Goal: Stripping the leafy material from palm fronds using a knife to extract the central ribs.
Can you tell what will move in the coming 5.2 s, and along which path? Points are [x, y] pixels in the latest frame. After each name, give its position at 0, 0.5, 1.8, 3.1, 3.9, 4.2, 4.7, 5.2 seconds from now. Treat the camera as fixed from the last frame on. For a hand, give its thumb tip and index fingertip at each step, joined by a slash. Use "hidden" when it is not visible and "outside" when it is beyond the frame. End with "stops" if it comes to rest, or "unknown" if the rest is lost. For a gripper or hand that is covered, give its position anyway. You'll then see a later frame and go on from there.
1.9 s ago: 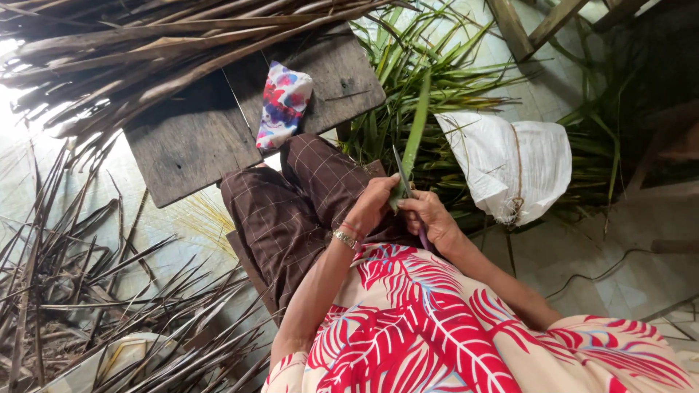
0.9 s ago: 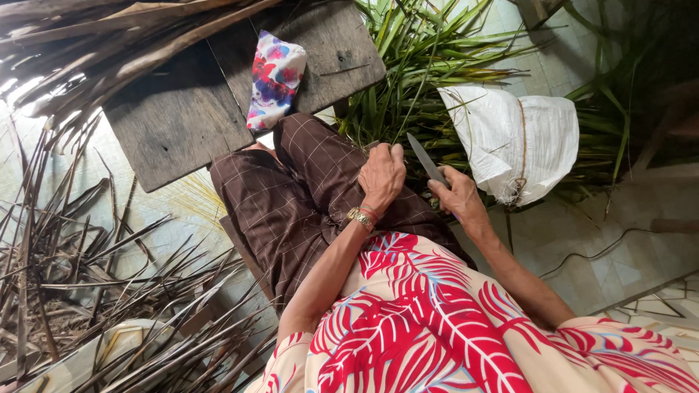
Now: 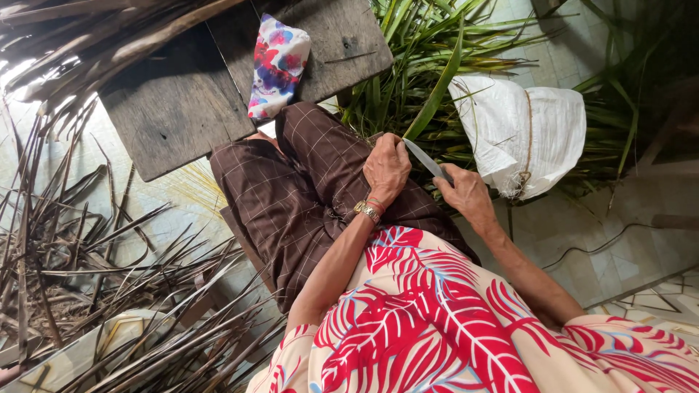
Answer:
purple-handled knife: [433, 166] [435, 169] [439, 170] [427, 160] [452, 118] [463, 112] [468, 113] [493, 121]
green palm leaflet with central rib: [441, 87] [435, 99] [440, 106] [443, 100] [435, 129] [440, 129] [435, 136] [435, 135]
left hand: [402, 144]/[399, 145] [403, 147]/[399, 147] [406, 153]/[401, 153] [403, 160]/[400, 157] [397, 160]/[394, 159] [380, 168]/[378, 170] [360, 182]/[354, 185] [309, 186]/[308, 191]
right hand: [434, 179]/[440, 165] [438, 183]/[442, 170] [446, 183]/[448, 176] [431, 167]/[444, 172] [456, 121]/[457, 121] [466, 120]/[468, 114] [472, 120]/[472, 112] [496, 130]/[498, 123]

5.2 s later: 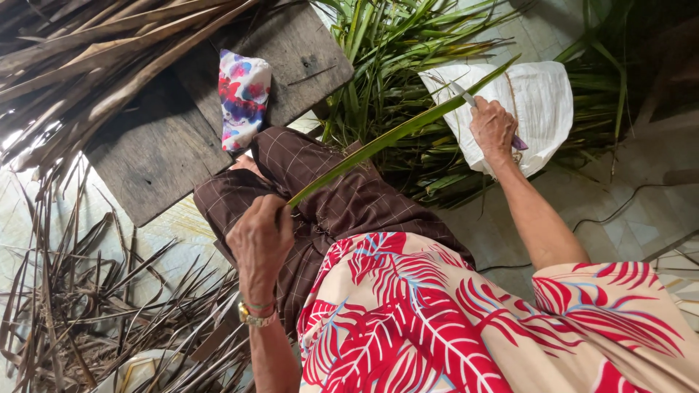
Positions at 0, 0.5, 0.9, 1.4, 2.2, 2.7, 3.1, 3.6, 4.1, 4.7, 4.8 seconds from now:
purple-handled knife: [470, 99] [501, 105] [542, 142] [494, 138] [396, 130] [398, 127] [400, 125] hidden hidden [411, 146] [407, 146]
green palm leaflet with central rib: [399, 132] [369, 132] [348, 135] [335, 86] [361, 118] [385, 122] [386, 115] [384, 108] [384, 86] [377, 100] [377, 96]
left hand: [284, 205]/[283, 210] [240, 214]/[237, 216] [206, 188]/[204, 192] [296, 135]/[296, 132] [375, 153]/[376, 152] [377, 151]/[381, 153] [382, 152]/[378, 139] [381, 150]/[384, 145] [372, 151]/[375, 149] stops
right hand: [474, 109]/[475, 101] [503, 116]/[503, 113] [545, 151]/[542, 150] [514, 141]/[513, 148] [382, 143]/[387, 146] [391, 147]/[393, 147] [390, 135]/[406, 125] [389, 175]/[398, 171] [389, 177]/[398, 174] [414, 159]/[414, 157] [410, 156]/[411, 153]

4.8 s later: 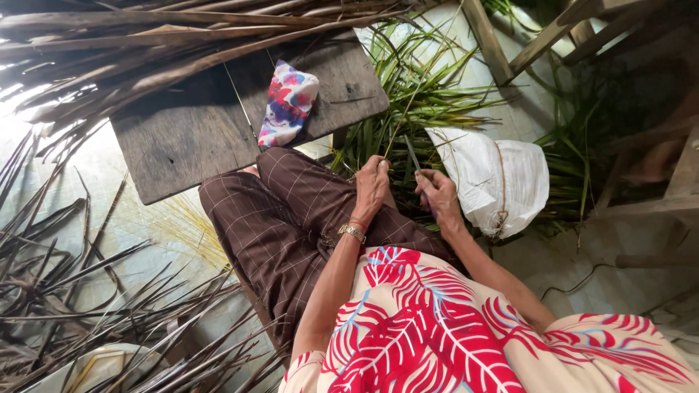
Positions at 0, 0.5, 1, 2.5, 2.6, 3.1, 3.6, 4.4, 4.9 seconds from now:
purple-handled knife: [417, 167] [387, 167] [382, 165] [409, 163] [411, 158] [438, 120] [430, 128] [443, 108] [441, 119]
green palm leaflet with central rib: [402, 118] [409, 125] [409, 122] [425, 114] [428, 110] [438, 113] [445, 109] [438, 109] [433, 121]
left hand: [383, 164]/[390, 165] [381, 170]/[385, 170] [379, 168]/[384, 167] [390, 166]/[387, 173] [390, 164]/[387, 171] [389, 156]/[387, 154] [419, 124]/[416, 127] [408, 139]/[404, 145] [429, 125]/[426, 129]
right hand: [419, 175]/[418, 175] [394, 175]/[391, 161] [387, 174]/[385, 162] [405, 148]/[400, 144] [405, 146]/[401, 143] [439, 116]/[434, 112] [430, 125]/[424, 120] [448, 103]/[440, 98] [442, 119]/[435, 112]

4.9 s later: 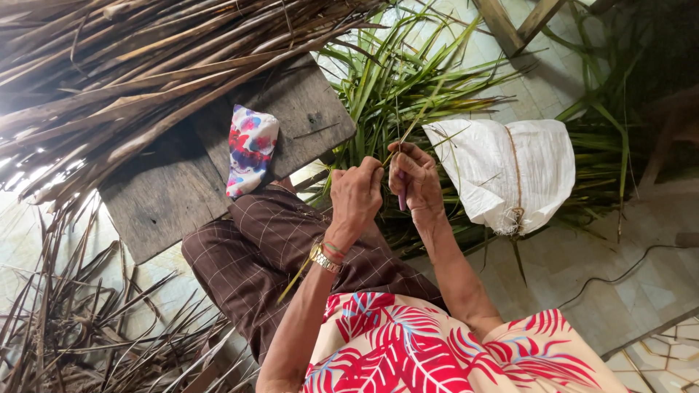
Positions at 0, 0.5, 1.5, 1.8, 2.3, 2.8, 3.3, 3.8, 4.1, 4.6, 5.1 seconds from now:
purple-handled knife: [400, 153] [392, 155] [397, 156] [397, 158] [408, 141] [414, 134] [433, 127] [422, 182] [464, 195] [432, 208] [406, 166]
green palm leaflet with central rib: [388, 159] [378, 165] [380, 166] [379, 181] [375, 196] [376, 200] [371, 196] [336, 153] [271, 103] [330, 118] [372, 150]
left hand: [381, 168]/[379, 172] [373, 177]/[370, 183] [374, 182]/[370, 181] [375, 193]/[372, 195] [363, 220]/[361, 223] [363, 228]/[360, 230] [340, 240]/[342, 242] [310, 186]/[322, 189] [280, 176]/[293, 181] [329, 140]/[334, 134] [366, 167]/[364, 162]
right hand: [399, 155]/[393, 145] [393, 153]/[383, 144] [397, 155]/[391, 147] [399, 160]/[390, 151] [412, 140]/[402, 135] [418, 130]/[408, 127] [440, 113]/[433, 111] [418, 184]/[420, 170] [461, 197]/[465, 193] [436, 210]/[429, 194] [403, 169]/[388, 144]

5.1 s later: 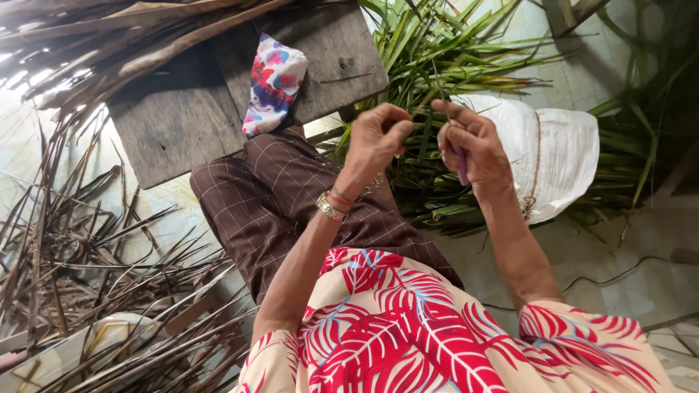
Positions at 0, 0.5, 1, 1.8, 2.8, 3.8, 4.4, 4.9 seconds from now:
purple-handled knife: [452, 131] [507, 87] [471, 113] [421, 127] [383, 169] [377, 166] [385, 152] [418, 122]
green palm leaflet with central rib: [421, 107] [410, 144] [390, 151] [384, 157] [402, 136] [404, 132] [407, 134] [400, 145]
left hand: [410, 124]/[409, 118] [365, 197]/[369, 182] [354, 191]/[359, 190] [355, 190]/[362, 193] [373, 178]/[376, 183] [366, 172]/[374, 174] [371, 171]/[377, 177] [370, 177]/[376, 182]
right hand: [449, 133]/[438, 105] [507, 47]/[506, 43] [462, 79]/[456, 69] [418, 125]/[412, 117] [384, 175]/[383, 166] [380, 177]/[378, 160] [390, 160]/[386, 152] [418, 123]/[414, 120]

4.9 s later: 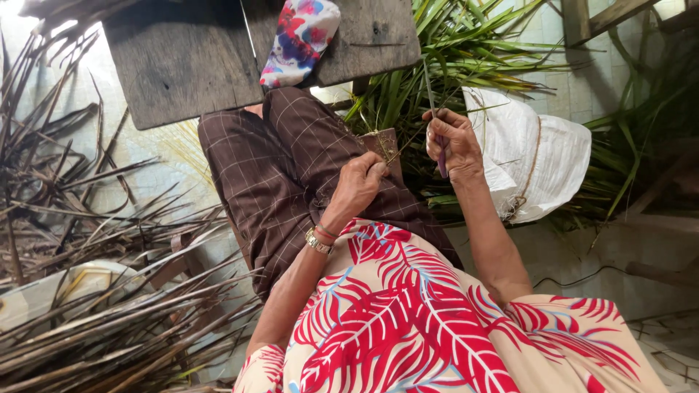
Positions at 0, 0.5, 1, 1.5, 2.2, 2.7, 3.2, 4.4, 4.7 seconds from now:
purple-handled knife: [435, 118] [387, 156] [360, 149] [360, 151] [359, 152] [366, 142] [360, 153] [358, 157] [370, 141]
green palm leaflet with central rib: [415, 138] [430, 108] [398, 101] [390, 106] [391, 105] [398, 104] [398, 97] [390, 104] [390, 102]
left hand: [381, 165]/[386, 171] [373, 158]/[376, 157] [356, 161]/[357, 161] [355, 162]/[357, 162] [354, 165]/[355, 164] [353, 169]/[354, 167] [353, 169]/[356, 164] [350, 177]/[351, 177] [347, 184]/[348, 184]
right hand: [434, 119]/[430, 115] [387, 157]/[387, 146] [361, 161]/[360, 154] [360, 161]/[364, 156] [362, 161]/[363, 154] [370, 153]/[369, 147] [365, 164]/[362, 155] [362, 167]/[361, 156] [371, 156]/[370, 149]

